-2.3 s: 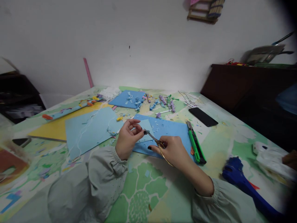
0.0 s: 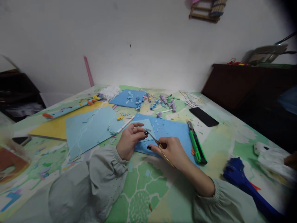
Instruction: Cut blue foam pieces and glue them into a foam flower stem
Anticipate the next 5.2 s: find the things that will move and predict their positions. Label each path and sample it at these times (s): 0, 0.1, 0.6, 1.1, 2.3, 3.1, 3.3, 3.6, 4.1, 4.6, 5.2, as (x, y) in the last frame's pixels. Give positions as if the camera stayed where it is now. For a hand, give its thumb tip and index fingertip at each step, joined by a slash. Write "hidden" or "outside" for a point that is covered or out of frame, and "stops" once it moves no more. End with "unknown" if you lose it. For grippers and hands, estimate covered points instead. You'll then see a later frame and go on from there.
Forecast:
gold-handled metal scissors: (160, 146) (160, 146) (160, 145) (160, 144) (160, 144) (162, 143) (166, 136) (167, 135) (166, 132) stops
small light blue foam piece: (147, 131) (147, 131) (146, 131) (145, 130) (145, 129) (144, 130) (145, 130) (149, 134) (152, 138) stops
left hand: (149, 134)/(144, 125) (149, 134)/(144, 125) (147, 133)/(143, 124) (147, 132)/(141, 123) (146, 128)/(139, 123) (146, 129)/(139, 123) (147, 129)/(140, 124) (149, 134)/(146, 128) (152, 137)/(148, 131) (153, 138)/(149, 132) (153, 140)/(149, 132)
right hand: (149, 146)/(162, 152) (149, 146)/(162, 153) (149, 146)/(164, 152) (150, 146)/(165, 152) (150, 147)/(165, 152) (153, 144)/(164, 150) (164, 140)/(168, 141) (164, 137)/(162, 135) (155, 139)/(153, 140) stops

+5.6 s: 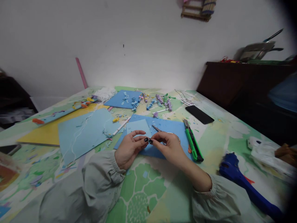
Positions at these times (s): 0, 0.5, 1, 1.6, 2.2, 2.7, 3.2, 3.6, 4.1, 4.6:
small light blue foam piece: (149, 140) (150, 141) (150, 140) (150, 140) (133, 125) (134, 127) hidden hidden hidden hidden
left hand: (150, 140)/(145, 132) (152, 139)/(145, 135) (151, 140)/(146, 134) (150, 139)/(145, 132) (134, 127)/(130, 123) (135, 127)/(133, 124) (134, 127)/(134, 125) (130, 124)/(130, 122) (147, 135)/(151, 131) (151, 135)/(151, 128)
right hand: (152, 140)/(150, 143) (154, 141)/(152, 144) (155, 141)/(154, 144) (150, 141)/(152, 145) (157, 136)/(156, 137) (157, 137)/(155, 139) (158, 138)/(155, 139) (162, 134)/(159, 135) (163, 137)/(160, 137) (164, 133)/(162, 133)

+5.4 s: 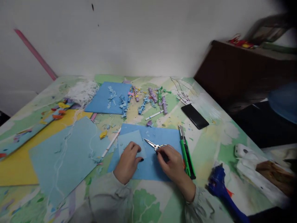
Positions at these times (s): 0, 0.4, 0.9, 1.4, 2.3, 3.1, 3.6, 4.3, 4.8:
left hand: (141, 157)/(141, 153) (139, 151)/(140, 153) (90, 152)/(90, 147) (79, 163)/(73, 164) (85, 163)/(81, 162) (92, 160)/(89, 157) (79, 165)/(79, 164) (139, 164)/(139, 159) (136, 167)/(137, 157)
right hand: (159, 152)/(157, 153) (162, 149)/(160, 149) (165, 150)/(163, 148) (160, 153)/(162, 150) (160, 152)/(162, 150) unknown

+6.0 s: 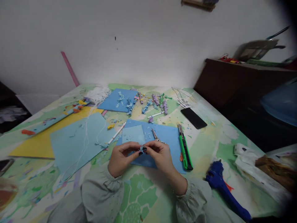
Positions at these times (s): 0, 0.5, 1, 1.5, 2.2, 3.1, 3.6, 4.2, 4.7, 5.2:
gold-handled metal scissors: (159, 141) (159, 141) (159, 141) (159, 141) (159, 141) (159, 141) (160, 144) (152, 156) (146, 160) (146, 160)
small light blue foam rectangle: (142, 149) (142, 149) (142, 149) (142, 149) (141, 152) (141, 150) (135, 148) (133, 143) (135, 146) (135, 145)
left hand: (141, 152)/(141, 148) (140, 149)/(138, 147) (141, 150)/(138, 144) (141, 151)/(137, 144) (139, 151)/(135, 144) (141, 148)/(137, 149) (137, 145)/(132, 145) (134, 141)/(132, 143) (138, 145)/(136, 148) (138, 144)/(136, 148)
right hand: (144, 148)/(143, 148) (142, 150)/(145, 149) (143, 149)/(145, 147) (144, 152)/(145, 146) (145, 153)/(148, 144) (145, 149)/(144, 153) (162, 149)/(163, 145) (142, 159)/(152, 160) (136, 161)/(146, 165) (136, 161)/(146, 166)

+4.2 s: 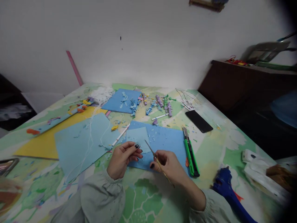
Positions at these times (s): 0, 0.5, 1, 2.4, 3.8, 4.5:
gold-handled metal scissors: (157, 161) (151, 164) (151, 164) (155, 160) stops
small light blue foam rectangle: (138, 146) (140, 150) (141, 149) (135, 154) (141, 148) (139, 147)
left hand: (140, 145)/(137, 146) (144, 149)/(141, 152) (144, 148)/(141, 152) (138, 154)/(132, 159) (143, 149)/(138, 146) (141, 148)/(136, 145)
right hand: (148, 164)/(158, 165) (142, 166)/(152, 170) (141, 166)/(152, 171) (146, 161)/(155, 166) (148, 162)/(153, 167) (149, 162)/(154, 167)

